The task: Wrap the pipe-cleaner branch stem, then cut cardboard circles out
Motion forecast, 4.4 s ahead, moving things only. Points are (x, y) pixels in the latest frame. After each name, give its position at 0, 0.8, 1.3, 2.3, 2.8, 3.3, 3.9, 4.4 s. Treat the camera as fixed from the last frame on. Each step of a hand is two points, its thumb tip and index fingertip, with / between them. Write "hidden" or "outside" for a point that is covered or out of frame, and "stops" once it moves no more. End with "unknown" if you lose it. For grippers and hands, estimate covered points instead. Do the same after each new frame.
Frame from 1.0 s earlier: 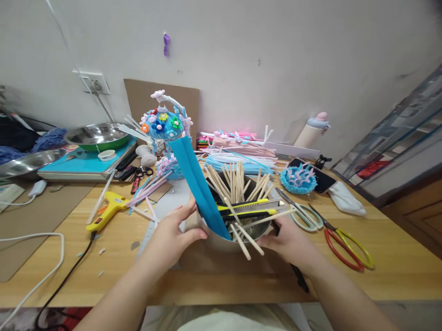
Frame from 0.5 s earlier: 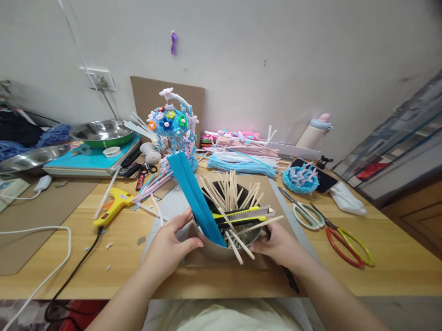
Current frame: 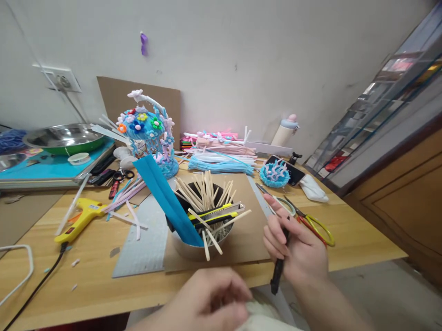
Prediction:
folded blue strip: (166, 200) (166, 200) (166, 200) (202, 187) (157, 204) (183, 194) (214, 180) (213, 190)
yellow and black utility knife: (215, 214) (215, 214) (215, 214) (216, 196) (205, 208) (192, 200) (189, 206) (189, 206)
black pen: (280, 262) (307, 213) (265, 204) (244, 192) (238, 195) (213, 169) (260, 175) (255, 194)
black pen cap: hidden (241, 273) (142, 232) (141, 239) stops
left hand: (247, 312)/(247, 305) (239, 267)/(229, 300) (146, 237)/(148, 229) (215, 245)/(201, 178) (185, 217)/(183, 203) unknown
right hand: (283, 214)/(267, 198) (308, 209)/(299, 219) (258, 202)/(253, 199) (219, 199)/(231, 184) (214, 215)/(218, 196) (198, 177)/(202, 169) (245, 170)/(246, 169) (249, 190)/(246, 191)

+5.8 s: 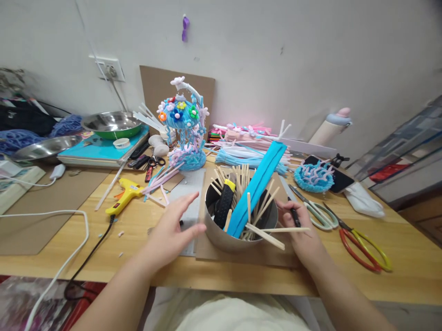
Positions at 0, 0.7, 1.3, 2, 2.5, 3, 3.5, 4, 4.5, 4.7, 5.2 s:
black pen: (294, 215) (297, 242) (296, 244) (300, 237) (290, 237) (321, 230) (331, 196) (271, 91) (194, 187) (198, 187) (259, 90)
brown cardboard sheet: (259, 253) (260, 242) (258, 243) (263, 239) (280, 230) stops
left hand: (203, 225)/(200, 196) (213, 247)/(210, 217) (217, 248)/(215, 207) (222, 234)/(199, 191) (225, 227)/(213, 191) (221, 231)/(205, 197) (231, 231)/(198, 174) (229, 233)/(226, 209) (227, 234)/(234, 228) (223, 236)/(230, 230) (238, 241)/(207, 167)
right hand: (283, 216)/(283, 210) (280, 252)/(282, 230) (280, 253)/(283, 235) (285, 240)/(287, 231) (276, 240)/(278, 231) (332, 223)/(313, 225) (340, 191)/(320, 194) (276, 88)/(258, 97) (198, 176)/(196, 183) (200, 179)/(199, 184) (259, 88)/(260, 87)

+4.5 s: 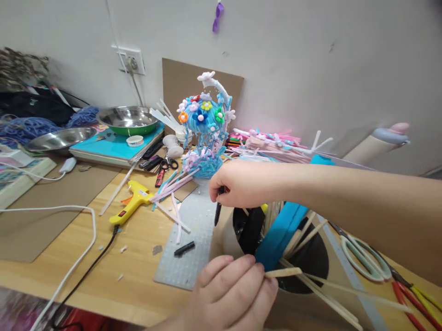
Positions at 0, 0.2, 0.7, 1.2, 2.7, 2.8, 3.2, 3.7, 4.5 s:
black pen: (218, 210) (221, 209) (327, 91) hidden hidden hidden (326, 241) (329, 302) (317, 316)
left hand: (265, 292)/(276, 286) (259, 294)/(271, 289) (286, 314)/(242, 191) (298, 298)/(255, 184) (290, 285)/(262, 195) (291, 286)/(263, 195) (292, 282)/(262, 194) (298, 288)/(254, 195) (293, 282)/(251, 194)
right hand: (225, 197)/(220, 204) (225, 198)/(222, 204) (332, 88)/(326, 87) (281, 178)/(276, 179) unknown

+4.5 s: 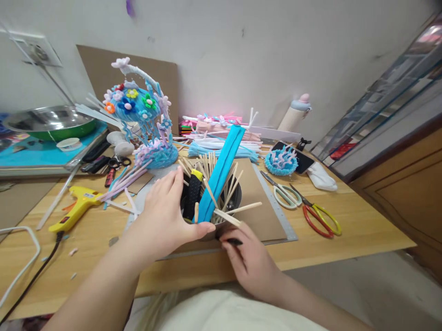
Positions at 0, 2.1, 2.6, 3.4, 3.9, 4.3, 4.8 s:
black pen: (233, 241) (174, 168) (202, 180) (252, 202) (216, 256) (206, 257) (219, 265)
left hand: (211, 223)/(180, 169) (210, 231)/(179, 171) (212, 231)/(179, 170) (212, 228)/(181, 170) (213, 229)/(181, 169) (212, 231)/(182, 170) (163, 243)/(156, 219)
right hand: (228, 244)/(220, 243) (182, 176)/(182, 168) unknown

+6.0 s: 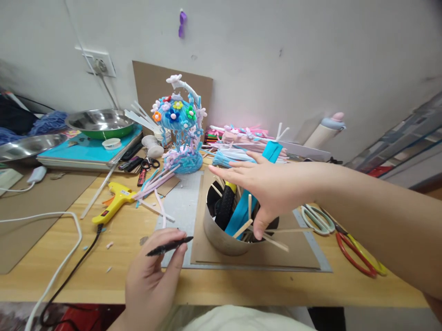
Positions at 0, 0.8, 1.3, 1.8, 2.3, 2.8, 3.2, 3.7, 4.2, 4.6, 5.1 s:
black pen: (169, 246) (193, 183) (202, 185) (205, 191) (197, 222) (199, 201) (199, 202) (221, 255) (199, 235) (196, 210) (218, 252)
left hand: (182, 249)/(183, 238) (199, 184)/(198, 182) (204, 187)/(207, 188) (205, 195)/(208, 196) (197, 227)/(202, 228) (199, 206)/(203, 208) (200, 207)/(203, 207) (224, 261)/(229, 261) (204, 239)/(205, 236) (202, 213)/(202, 212) (223, 257)/(227, 258)
right hand: (258, 239)/(210, 170) (258, 246)/(215, 189) unknown

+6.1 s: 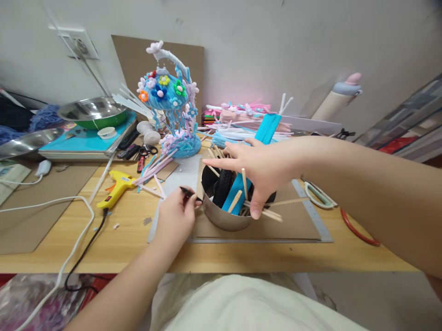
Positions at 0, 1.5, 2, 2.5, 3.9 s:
round metal pot of wooden sticks: (232, 199) (232, 199) (241, 194) (279, 148) (267, 160)
folded blue strip: (239, 188) (239, 188) (256, 156) (306, 110) (290, 133)
yellow and black utility knife: (222, 188) (222, 188) (229, 173) (274, 129) (267, 145)
black pen: (190, 194) (412, 249) hidden hidden (321, 220)
brown cardboard sheet: (269, 224) (269, 224) (269, 224) (269, 224) (247, 198)
right hand: (252, 213)/(215, 165) (387, 247)/(391, 239) (265, 206)/(281, 177) (296, 156)/(318, 139) (300, 232)/(302, 224)

